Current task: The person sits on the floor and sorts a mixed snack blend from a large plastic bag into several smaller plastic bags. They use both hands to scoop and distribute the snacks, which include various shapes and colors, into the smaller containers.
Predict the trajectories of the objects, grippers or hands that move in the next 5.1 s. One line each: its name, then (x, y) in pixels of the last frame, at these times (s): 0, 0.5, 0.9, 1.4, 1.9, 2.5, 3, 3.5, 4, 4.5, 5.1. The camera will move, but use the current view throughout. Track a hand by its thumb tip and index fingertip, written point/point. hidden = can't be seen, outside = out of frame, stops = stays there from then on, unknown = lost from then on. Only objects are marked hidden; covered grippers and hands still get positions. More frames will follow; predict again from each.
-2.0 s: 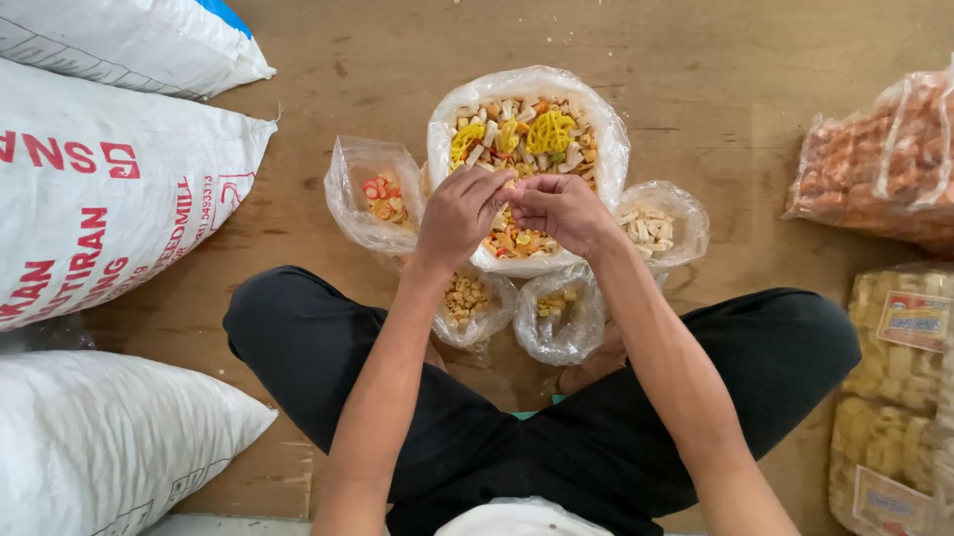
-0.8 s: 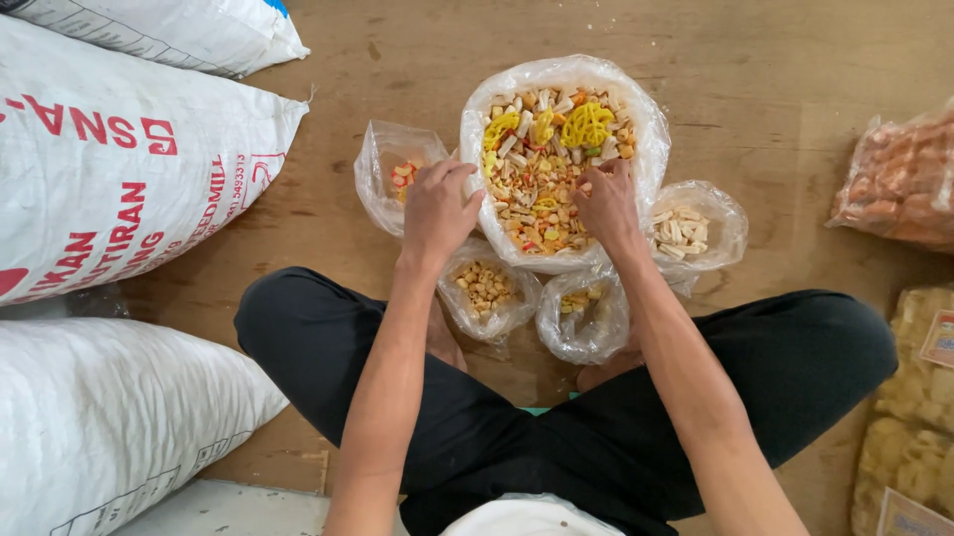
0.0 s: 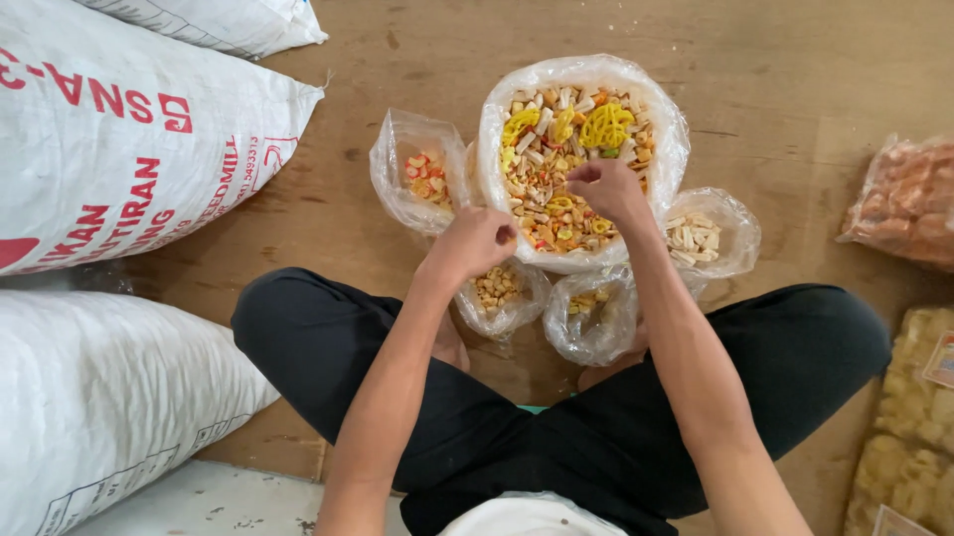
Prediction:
left hand: (516, 247)/(516, 241) (505, 263)/(505, 242) (528, 227)/(528, 209) (538, 233)/(531, 227) (490, 283)/(479, 272) (516, 226)/(513, 198) (499, 256)/(497, 248) (498, 279)/(485, 265) (514, 228)/(512, 210) (539, 228)/(533, 225) (508, 273)/(497, 261)
right hand: (563, 191)/(565, 182) (566, 192)/(577, 190) (570, 182)/(568, 181) (553, 204)/(543, 212) (522, 176)/(521, 157) (526, 204)/(528, 197) (528, 201)/(519, 179) (508, 187)/(515, 179) (522, 201)/(533, 202) (547, 219)/(546, 224) (654, 141)/(644, 146)

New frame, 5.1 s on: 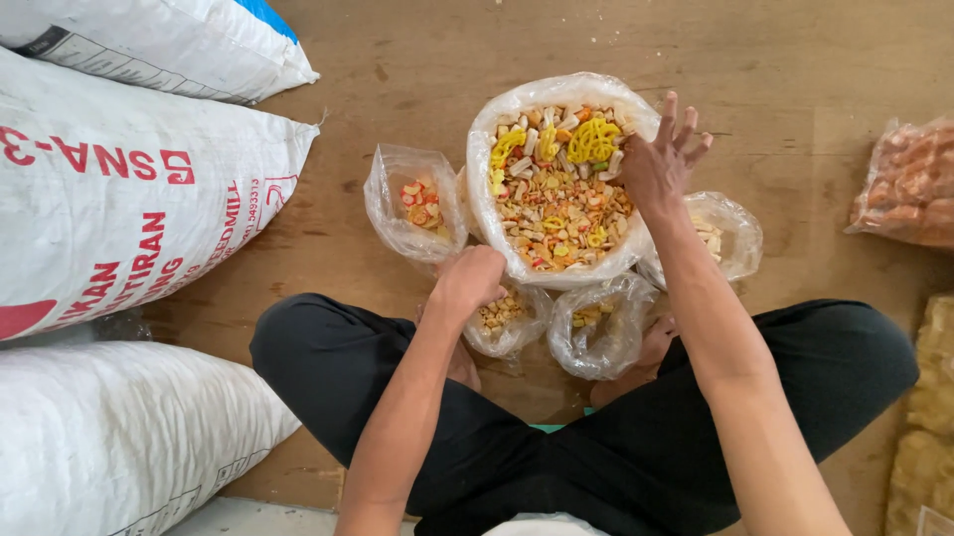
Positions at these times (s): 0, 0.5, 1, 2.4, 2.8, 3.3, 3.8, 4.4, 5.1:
left hand: (500, 296)/(489, 286) (518, 256)/(514, 237) (535, 253)/(528, 251) (510, 258)/(504, 254) (493, 314)/(491, 307) (503, 296)/(495, 293) (505, 301)/(495, 293) (514, 279)/(500, 271) (496, 306)/(487, 291)
right hand: (638, 153)/(629, 159) (572, 177)/(587, 174) (543, 241)/(542, 237) (514, 248)/(513, 254) (521, 197)/(509, 161) (520, 170)/(514, 164) (523, 166)/(530, 166) (514, 269)/(525, 269) (542, 236)/(537, 224)

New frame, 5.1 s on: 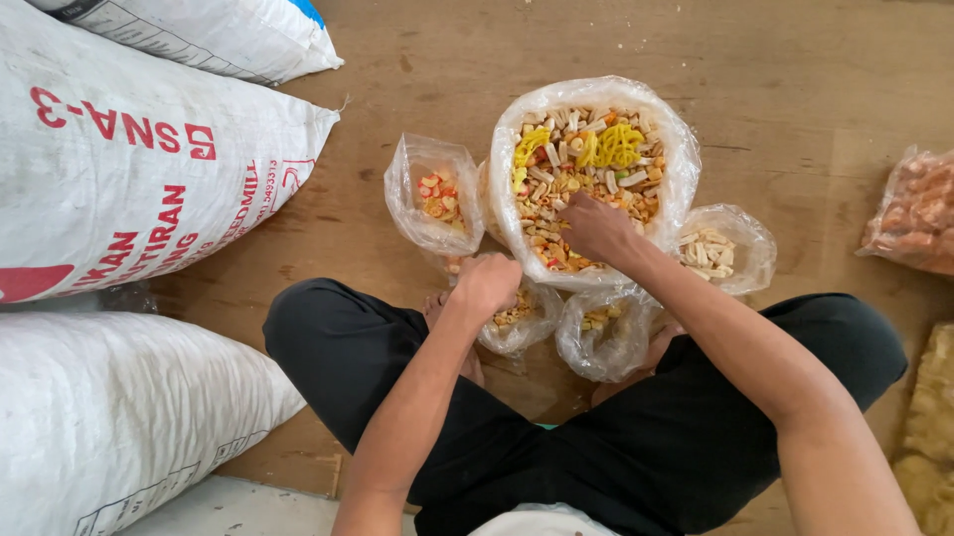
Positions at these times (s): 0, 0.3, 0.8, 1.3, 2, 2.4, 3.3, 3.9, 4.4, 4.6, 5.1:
left hand: (513, 303)/(504, 288) (516, 294)/(506, 285) (571, 258)/(573, 227) (540, 216)/(527, 198) (549, 202)/(552, 186) (569, 200)/(572, 193) (622, 214)/(622, 188) (634, 231)/(636, 216) (633, 218)/(617, 202) (592, 179)/(563, 166) (588, 180)/(557, 177)
right hand: (562, 237)/(558, 224) (561, 230)/(557, 221) (581, 249)/(579, 252) (724, 267)/(729, 257) (703, 284)/(700, 267) (687, 271)/(681, 251) (693, 236)/(688, 217) (666, 254)/(672, 252) (692, 256)/(696, 242) (715, 266)/(720, 242) (689, 262)/(687, 241)

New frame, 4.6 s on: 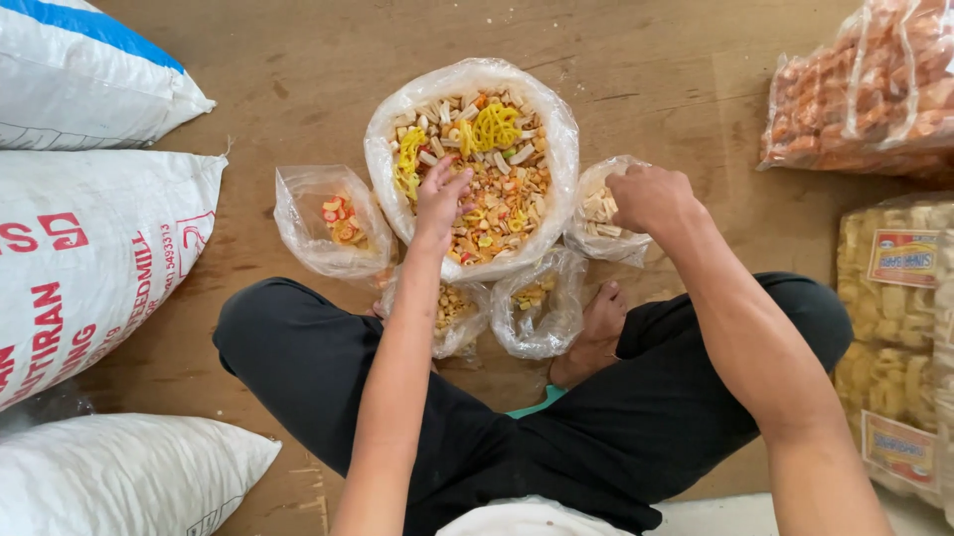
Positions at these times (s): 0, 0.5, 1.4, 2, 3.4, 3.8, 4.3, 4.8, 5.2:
left hand: (472, 167)/(449, 159) (470, 168)/(446, 170) (541, 197)/(531, 185) (518, 178)/(508, 165) (424, 255)/(422, 237) (415, 241)/(417, 232) (409, 238)/(414, 234) stops
right hand: (616, 219)/(616, 195) (584, 225)/(580, 204) (604, 204)/(618, 193) (583, 195)/(589, 174) (539, 182)/(534, 183) (535, 202)/(538, 202) (543, 205)/(548, 212) (543, 208)/(540, 208) (546, 206)/(549, 211)

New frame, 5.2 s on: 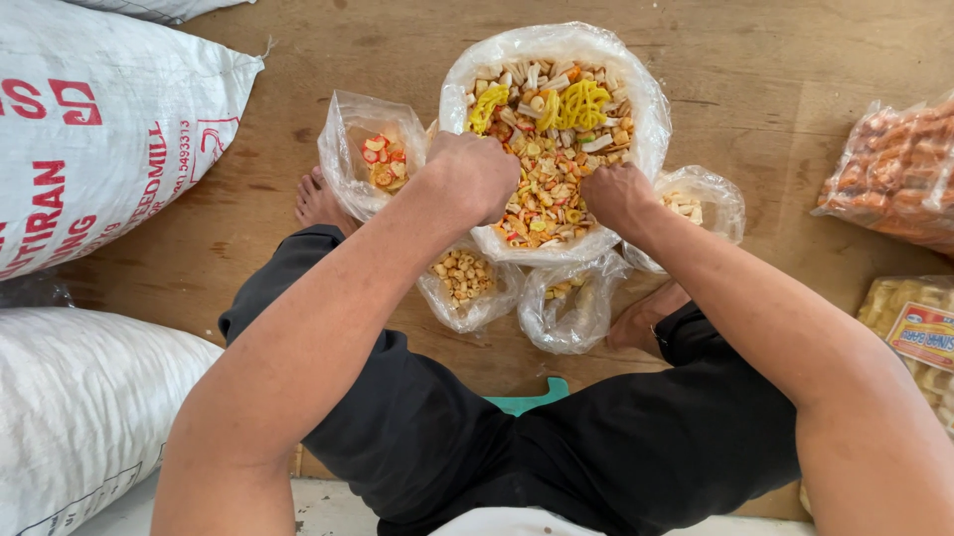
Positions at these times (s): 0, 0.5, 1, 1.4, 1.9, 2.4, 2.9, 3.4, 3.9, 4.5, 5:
pale stick cracker: hidden hidden (642, 182) (715, 207) (714, 216) hidden hidden hidden hidden hidden hidden
left hand: (481, 203)/(485, 197) (487, 206)/(489, 204) (477, 220)/(474, 223) (487, 215)/(481, 216) (496, 215)/(491, 215) (492, 207)/(498, 202) (503, 175)/(505, 174) (491, 170)/(494, 165) (492, 175)/(496, 182) (494, 183)/(499, 176) (463, 186)/(471, 180)
right hand: (605, 201)/(606, 207) (607, 200)/(602, 202) (650, 185)/(649, 167) (727, 202)/(722, 184) (727, 209)/(718, 195) (696, 197)/(677, 183) (579, 201)/(554, 190) (558, 204)/(549, 203) (585, 182)/(582, 180) (524, 193)/(525, 194) (531, 190)/(538, 188)

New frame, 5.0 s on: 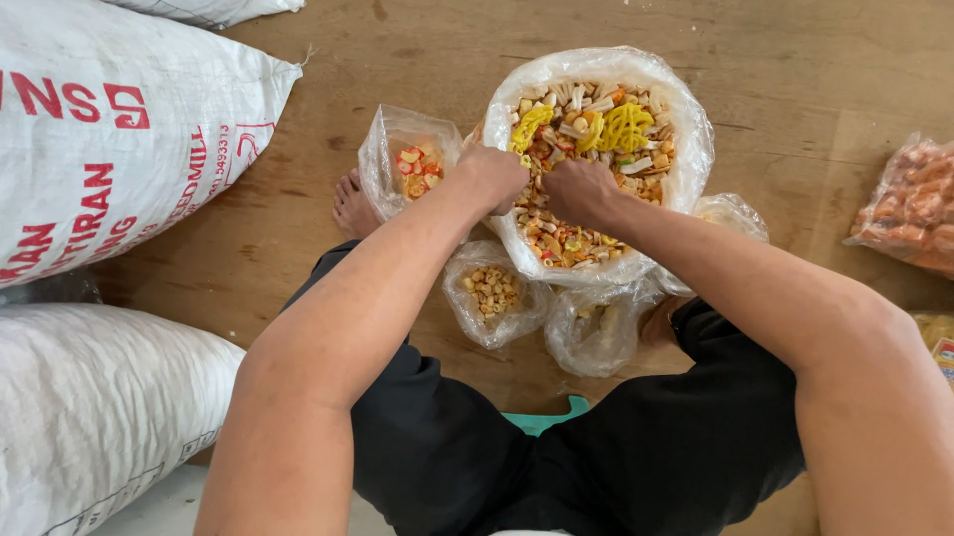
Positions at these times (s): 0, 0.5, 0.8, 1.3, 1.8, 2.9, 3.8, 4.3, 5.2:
pale stick cracker: hidden hidden hidden hidden hidden hidden (531, 190) (632, 187) hidden
left hand: (493, 201)/(501, 195) (538, 190)/(542, 190) (475, 185)/(459, 176) (451, 182)/(441, 161) (496, 175)/(502, 168) (430, 161)/(434, 144) (478, 191)/(474, 169) (619, 206)/(607, 193) (610, 203)/(615, 189)
right hand: (559, 206)/(566, 205) (564, 187)/(569, 191) (559, 192)/(555, 191) (551, 206)/(552, 202) (563, 203)/(567, 196) (539, 208)/(531, 202) (529, 205)/(533, 199) (647, 201)/(647, 192) (719, 231)/(718, 216)

